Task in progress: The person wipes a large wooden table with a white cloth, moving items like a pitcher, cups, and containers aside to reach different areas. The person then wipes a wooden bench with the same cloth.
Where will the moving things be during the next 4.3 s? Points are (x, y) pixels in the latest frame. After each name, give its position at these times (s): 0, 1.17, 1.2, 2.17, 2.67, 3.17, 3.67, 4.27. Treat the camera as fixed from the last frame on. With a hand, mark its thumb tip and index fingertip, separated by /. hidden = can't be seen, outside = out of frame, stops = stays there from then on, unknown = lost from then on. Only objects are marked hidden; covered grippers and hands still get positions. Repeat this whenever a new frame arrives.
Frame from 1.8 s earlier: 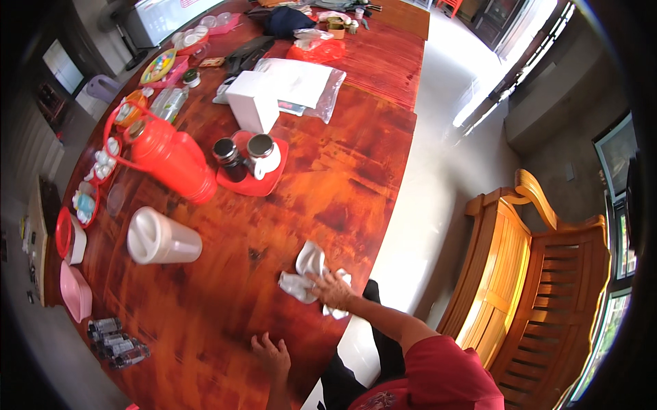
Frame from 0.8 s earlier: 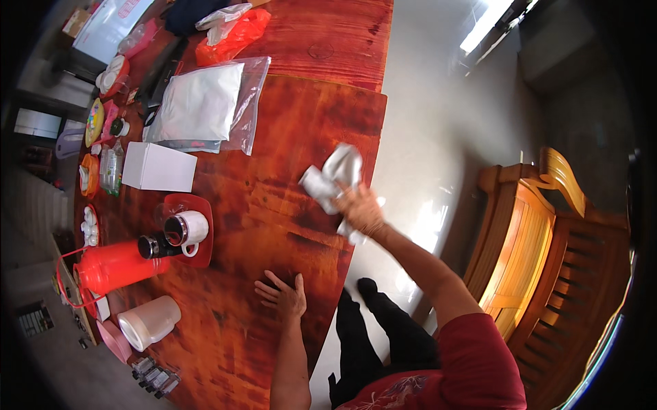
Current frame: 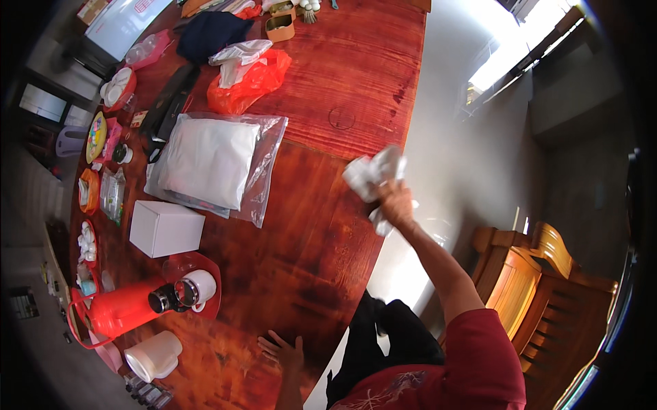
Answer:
white cloth: (379, 182) (327, 138) (334, 127) (335, 127) (419, 98) (352, 172) (319, 129) (356, 32)
left hand: (300, 339)/(266, 333) (322, 200)/(296, 198) (322, 200)/(296, 198) (318, 204)/(293, 202) (317, 201)/(293, 197) (317, 201)/(293, 196) (319, 202)/(293, 203) (337, 100)/(312, 101)
right hand: (383, 197)/(376, 184) (339, 145)/(325, 138) (348, 134)/(337, 126) (347, 141)/(337, 140) (417, 106)/(411, 92) (372, 180)/(361, 183) (337, 137)/(328, 136) (351, 43)/(342, 30)

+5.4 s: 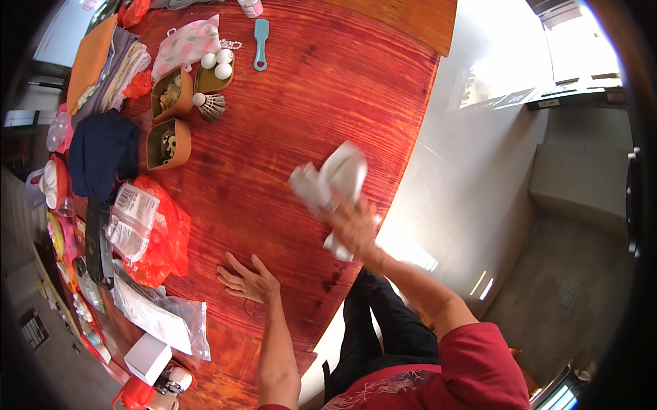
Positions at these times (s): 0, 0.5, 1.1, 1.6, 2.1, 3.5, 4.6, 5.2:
white cloth: (336, 190) (380, 170) (256, 232) (319, 55) (320, 106) (356, 133) (339, 13) outside
left hand: (253, 254)/(226, 254) (260, 253)/(226, 255) (267, 252)/(234, 252) (263, 259)/(231, 261) (316, 156)/(286, 146) (316, 124)/(284, 114) (316, 133)/(285, 127) (318, 136)/(284, 135)
right hand: (338, 222)/(318, 208) (388, 192)/(375, 174) (284, 256)/(251, 256) (325, 68)/(309, 60) (342, 116)/(329, 119) (376, 149)/(363, 144) (344, 31)/(331, 25) (328, 3)/outside

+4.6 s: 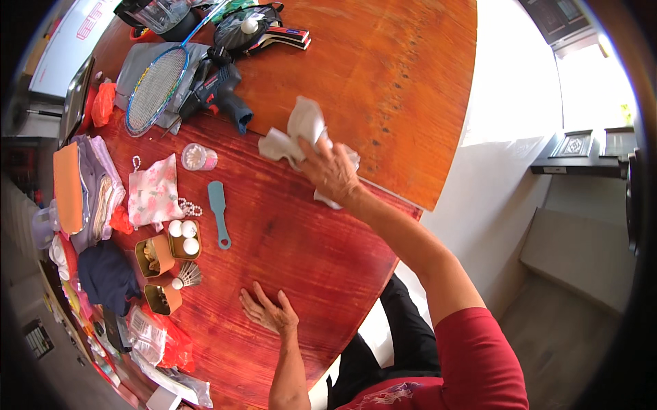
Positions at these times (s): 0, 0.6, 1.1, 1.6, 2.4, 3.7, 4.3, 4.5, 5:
white cloth: (305, 143) (287, 100) (448, 95) (360, 176) (391, 24) (424, 28) (424, 90) (445, 58) (431, 38)
left hand: (281, 290)/(254, 283) (282, 296)/(254, 291) (281, 295)/(252, 288) (277, 288)/(248, 282) (341, 106)/(307, 101) (335, 88)/(307, 82) unknown
right hand: (310, 171)/(295, 163) (292, 125)/(273, 115) (445, 110)/(441, 89) (368, 203)/(352, 200) (387, 32)/(377, 21) (423, 43)/(412, 30) (440, 123)/(426, 101) (453, 77)/(444, 66) (433, 52)/(422, 43)

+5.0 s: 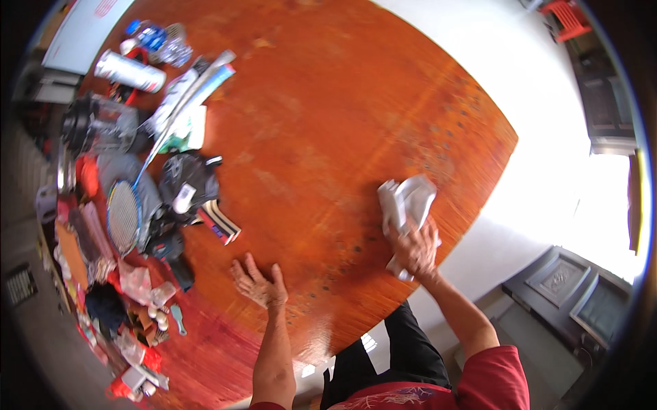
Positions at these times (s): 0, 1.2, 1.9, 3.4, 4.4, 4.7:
white cloth: (409, 215) (347, 203) (280, 196) (292, 63) (356, 17) (448, 63)
left hand: (276, 264)/(247, 255) (282, 262)/(255, 250) (276, 264)/(253, 256) (290, 151)/(261, 148) (292, 152)/(261, 149) (283, 155)/(255, 149)
right hand: (399, 236)/(390, 223) (334, 222)/(321, 207) (283, 217)/(274, 212) (293, 75)/(283, 70) (342, 26)/(338, 11) (436, 72)/(439, 54)

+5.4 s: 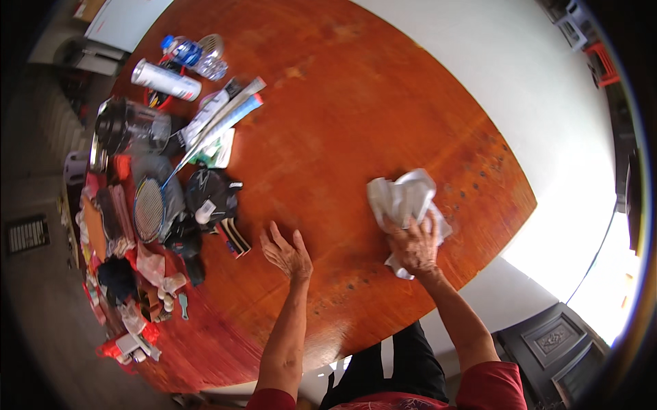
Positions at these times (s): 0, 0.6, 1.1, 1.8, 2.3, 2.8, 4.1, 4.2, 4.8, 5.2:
white cloth: (408, 213) (271, 150) (363, 271) (564, 258) (571, 160) (476, 180) (472, 179) (459, 162) (357, 52) (375, 76)
left hand: (297, 231)/(272, 223) (308, 247)/(281, 239) (300, 246)/(271, 238) (334, 309)/(324, 304) (409, 227)/(392, 222) (421, 218)/(399, 213) (427, 226)/(405, 221) (428, 226)/(406, 221) (382, 123)/(360, 134) (385, 123)/(364, 133)
right hand: (395, 237)/(388, 220) (262, 172)/(253, 167) (377, 297)/(358, 294) (579, 253)/(576, 238) (588, 128)/(581, 112) (475, 203)/(476, 150) (469, 187)/(454, 194) (459, 175)/(444, 178) (356, 58)/(339, 47) (375, 81)/(359, 82)

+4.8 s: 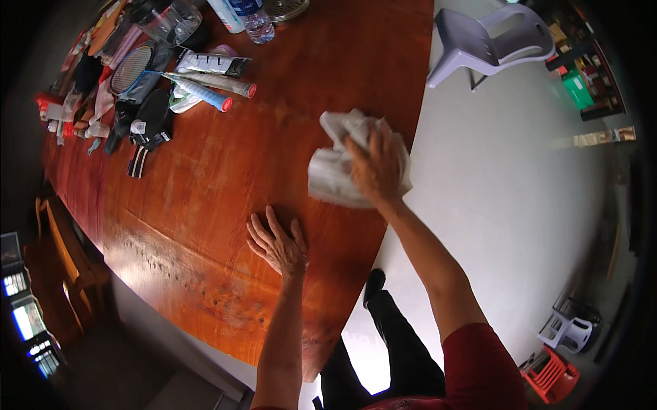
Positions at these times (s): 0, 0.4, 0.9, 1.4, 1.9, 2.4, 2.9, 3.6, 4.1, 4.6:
white cloth: (355, 161) (334, 193) (314, 146) (298, 75) (350, 105) (347, 18) outside (407, 33) (350, 173) (372, 176)
left hand: (294, 220)/(269, 207) (291, 225)/(270, 211) (299, 229)/(274, 216) (301, 233)/(275, 222) (302, 206)/(277, 194) (343, 67)/(320, 52) (345, 67)/(321, 54) (343, 62)/(317, 51) (287, 160)/(263, 162) (309, 156)/(284, 148)
right hand: (349, 162)/(349, 140) (329, 195)/(316, 181) (307, 151)/(291, 136) (288, 83)/(278, 68) (346, 117)/(328, 106) (338, 24)/(328, 11) outside (407, 31)/(403, 15) (337, 203)/(321, 176) (374, 194)/(356, 180)

